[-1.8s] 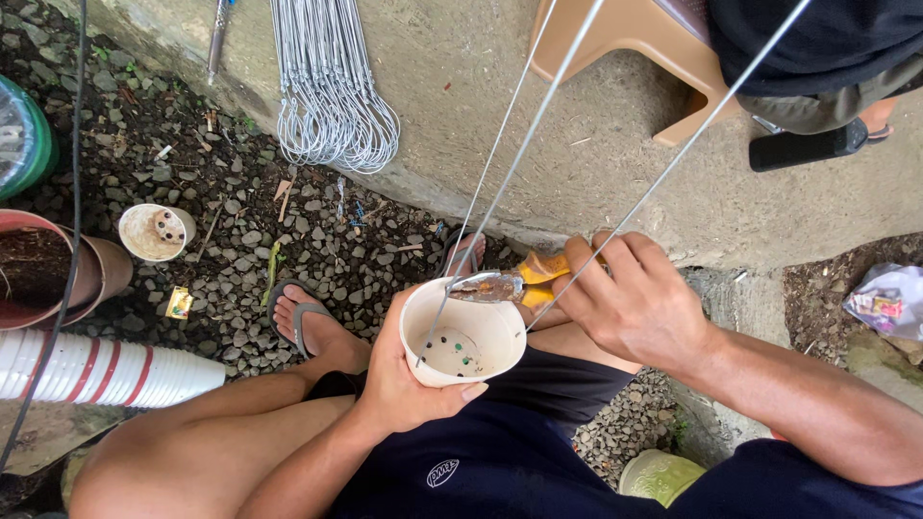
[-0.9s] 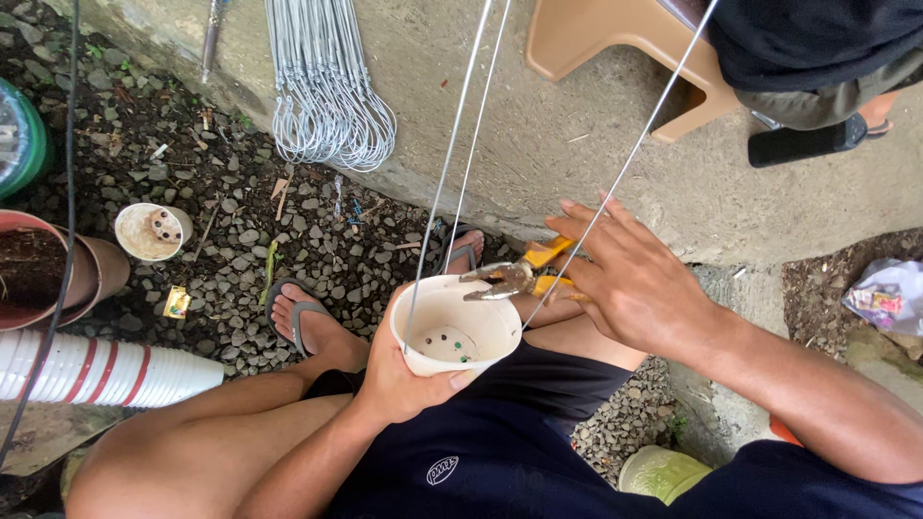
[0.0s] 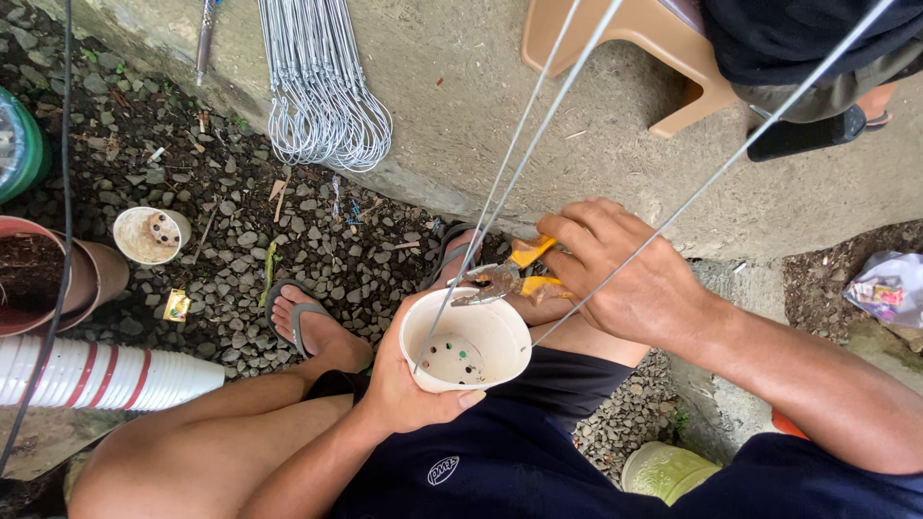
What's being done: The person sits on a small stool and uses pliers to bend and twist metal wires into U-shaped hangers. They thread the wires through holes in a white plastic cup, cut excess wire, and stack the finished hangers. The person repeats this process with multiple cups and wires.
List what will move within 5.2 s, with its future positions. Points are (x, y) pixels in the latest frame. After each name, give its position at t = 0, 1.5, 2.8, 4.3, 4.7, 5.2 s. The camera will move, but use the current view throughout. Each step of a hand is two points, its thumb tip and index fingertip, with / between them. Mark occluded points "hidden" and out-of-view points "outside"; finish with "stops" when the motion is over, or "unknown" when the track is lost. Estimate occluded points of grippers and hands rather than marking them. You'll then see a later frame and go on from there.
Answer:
right hand: (563, 288)/(558, 258) (567, 290)/(560, 262) (560, 291)/(558, 269) (562, 291)/(564, 274) (556, 297)/(560, 276) (549, 290)/(551, 274)

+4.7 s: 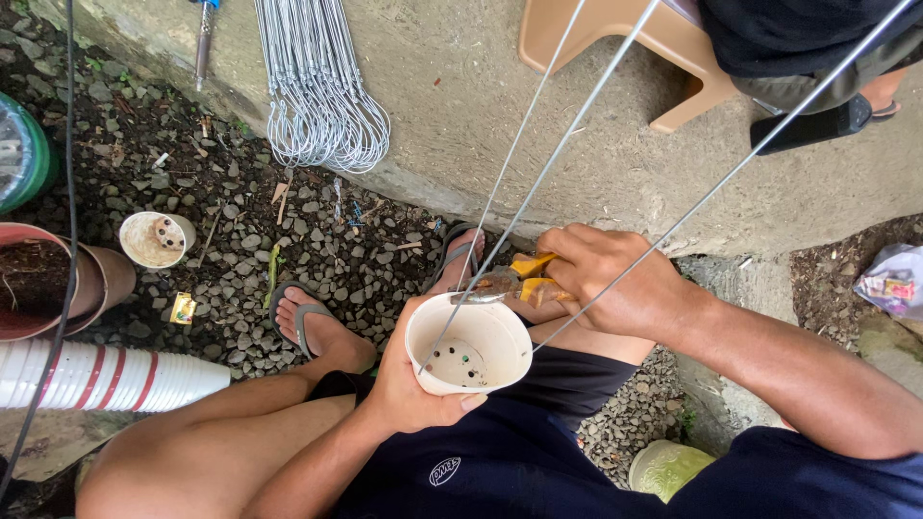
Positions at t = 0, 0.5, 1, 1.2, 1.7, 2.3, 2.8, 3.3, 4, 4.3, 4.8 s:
white plastic cup with wire hanger: (469, 343) (465, 339) (456, 331) (456, 332) (454, 328) (394, 283) (385, 239) (362, 250) (394, 284) (390, 288) (412, 299)
yellow-handled pliers: (518, 280) (514, 275) (508, 267) (507, 267) (504, 263) (464, 198) (468, 189) (461, 259) (485, 176) (474, 184) (450, 213)
left hand: (476, 400)/(458, 304) (475, 398)/(451, 295) (471, 390)/(439, 285) (470, 392)/(439, 287) (469, 385)/(436, 285) (415, 335)/(389, 239) (404, 300)/(316, 205) (418, 317)/(298, 209) (424, 335)/(354, 245) (413, 336)/(359, 244) (435, 360)/(385, 261)
right hand: (557, 296)/(561, 276) (549, 289)/(552, 273) (538, 288)/(554, 268) (541, 282)/(554, 266) (535, 277)/(553, 259) (459, 237)/(432, 229) (449, 230)/(426, 187) (411, 281)/(413, 240) (511, 208)/(498, 192) (504, 212)/(477, 198) (498, 220)/(481, 193)

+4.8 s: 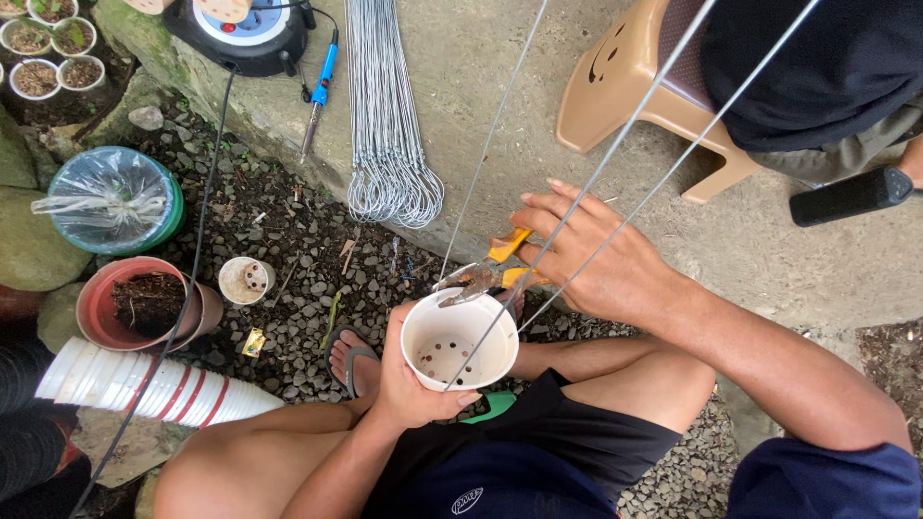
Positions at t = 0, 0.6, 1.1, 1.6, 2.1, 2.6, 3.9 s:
white plastic cup with wire hanger: (459, 340) (464, 348) (467, 353) (460, 337) (441, 307) (449, 287) (417, 315)
yellow-handled pliers: (498, 268) (501, 273) (509, 280) (512, 273) (496, 241) (524, 277) (533, 254)
left hand: (474, 396)/(439, 305) (477, 408)/(444, 315) (475, 410)/(453, 317) (462, 392)/(445, 296) (432, 358)/(430, 268) (427, 321)/(394, 260) (448, 359)/(396, 284)
right hand: (538, 277)/(525, 254) (539, 289)/(543, 264) (540, 294)/(559, 273) (539, 286)/(547, 274) (491, 272)/(459, 254) (496, 287)/(507, 254) (514, 291)/(518, 288)

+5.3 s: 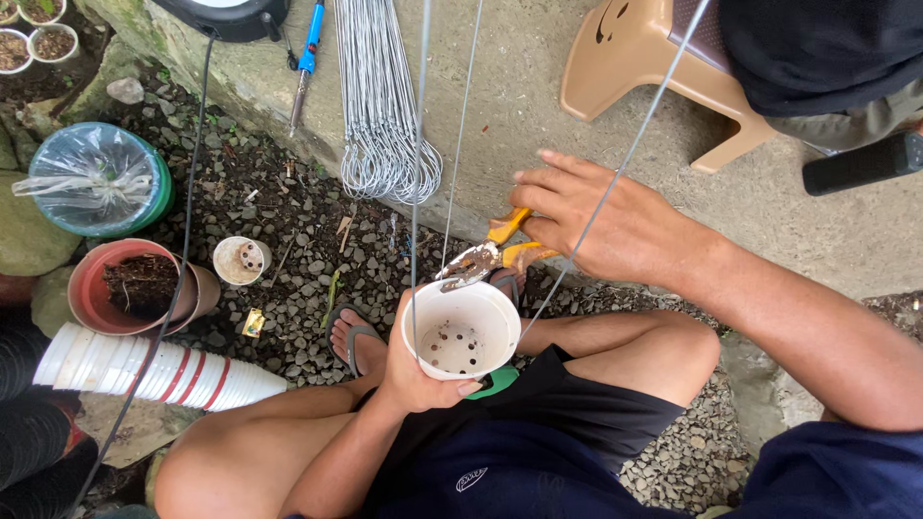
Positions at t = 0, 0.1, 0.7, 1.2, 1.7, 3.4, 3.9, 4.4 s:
white plastic cup with wire hanger: (460, 329) (461, 329) (462, 335) (467, 340) (459, 336) (420, 267) (396, 309) (344, 396)
yellow-handled pliers: (500, 252) (501, 253) (504, 256) (511, 261) (515, 262) (523, 152) stops
left hand: (480, 383)/(452, 290) (476, 386)/(453, 289) (477, 393)/(452, 294) (470, 398)/(457, 297) (463, 393)/(456, 292) (442, 295)/(389, 259) (384, 276)/(224, 134) (354, 194)/(386, 192)
right hand: (533, 270)/(536, 232) (532, 268)/(539, 236) (539, 270)/(558, 240) (542, 278)/(568, 249) (533, 280)/(546, 254) unknown

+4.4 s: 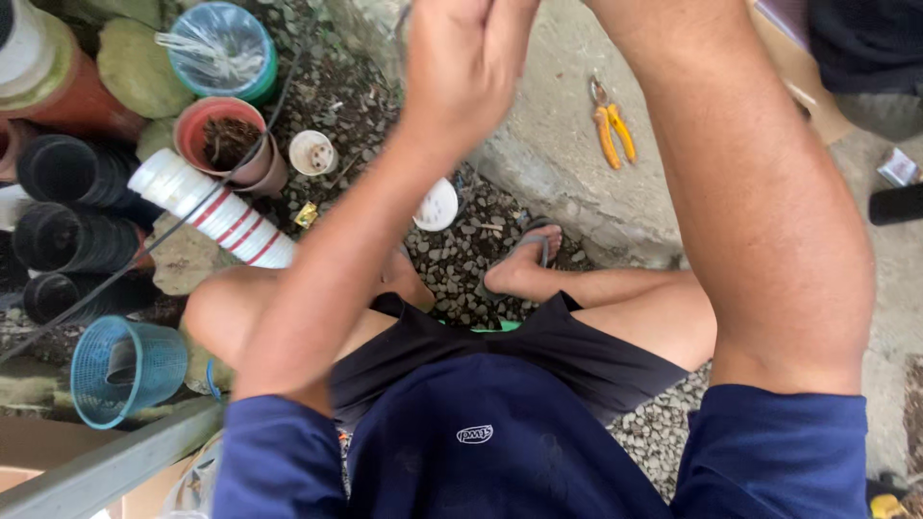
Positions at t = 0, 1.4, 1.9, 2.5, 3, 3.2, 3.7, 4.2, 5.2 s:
white plastic cup with wire hanger: (436, 205) (457, 226) (496, 250) (520, 258) (550, 209) (556, 134) outside outside hidden
left hand: outside (539, 184)/(527, 189) (509, 180)/(530, 158) (499, 104)/(511, 78) (511, 88)/(484, 56) (499, 104)/(505, 89) (498, 88)/(498, 68) (502, 86)/(500, 68) (546, 165)/(542, 148)
right hand: (488, 123)/(481, 103) (477, 305)/(437, 247) (597, 129)/outside (508, 293)/(533, 237) (552, 219)/(559, 196) (569, 133)/(555, 132) outside outside (508, 238)/(514, 243)

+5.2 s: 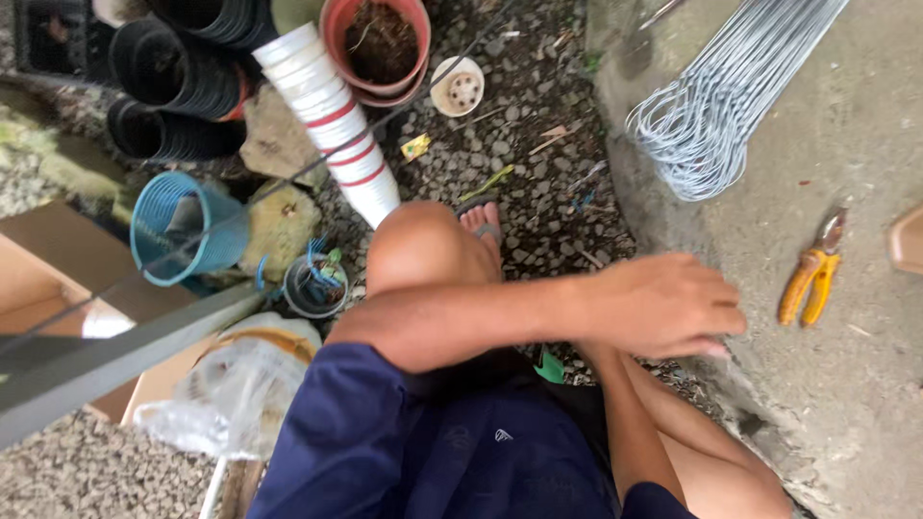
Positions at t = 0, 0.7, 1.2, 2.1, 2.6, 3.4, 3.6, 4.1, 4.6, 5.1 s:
stack of white cups with red stripes: (332, 125) (332, 125) (331, 164) (311, 209) (358, 244) (482, 218) (490, 227) (558, 185) (574, 127) (580, 118)
left hand: (720, 360)/(725, 333) (325, 209)/(337, 212) (250, 85)/(263, 118) (244, 220)/(249, 195) (320, 245)/(318, 222) (445, 271)/(418, 202) (437, 270)/(425, 211) (506, 231)/(497, 170) (558, 172)/(546, 112) (592, 146)/(570, 77)
right hand: (587, 307)/(590, 313) (581, 303)/(587, 309) (580, 302)/(588, 308) (574, 293)/(578, 299) (572, 298)/(575, 302) (521, 212)/(544, 170) (529, 227)/(554, 188) (577, 209)/(657, 138) (563, 145)/(631, 63) (559, 151)/(625, 71)

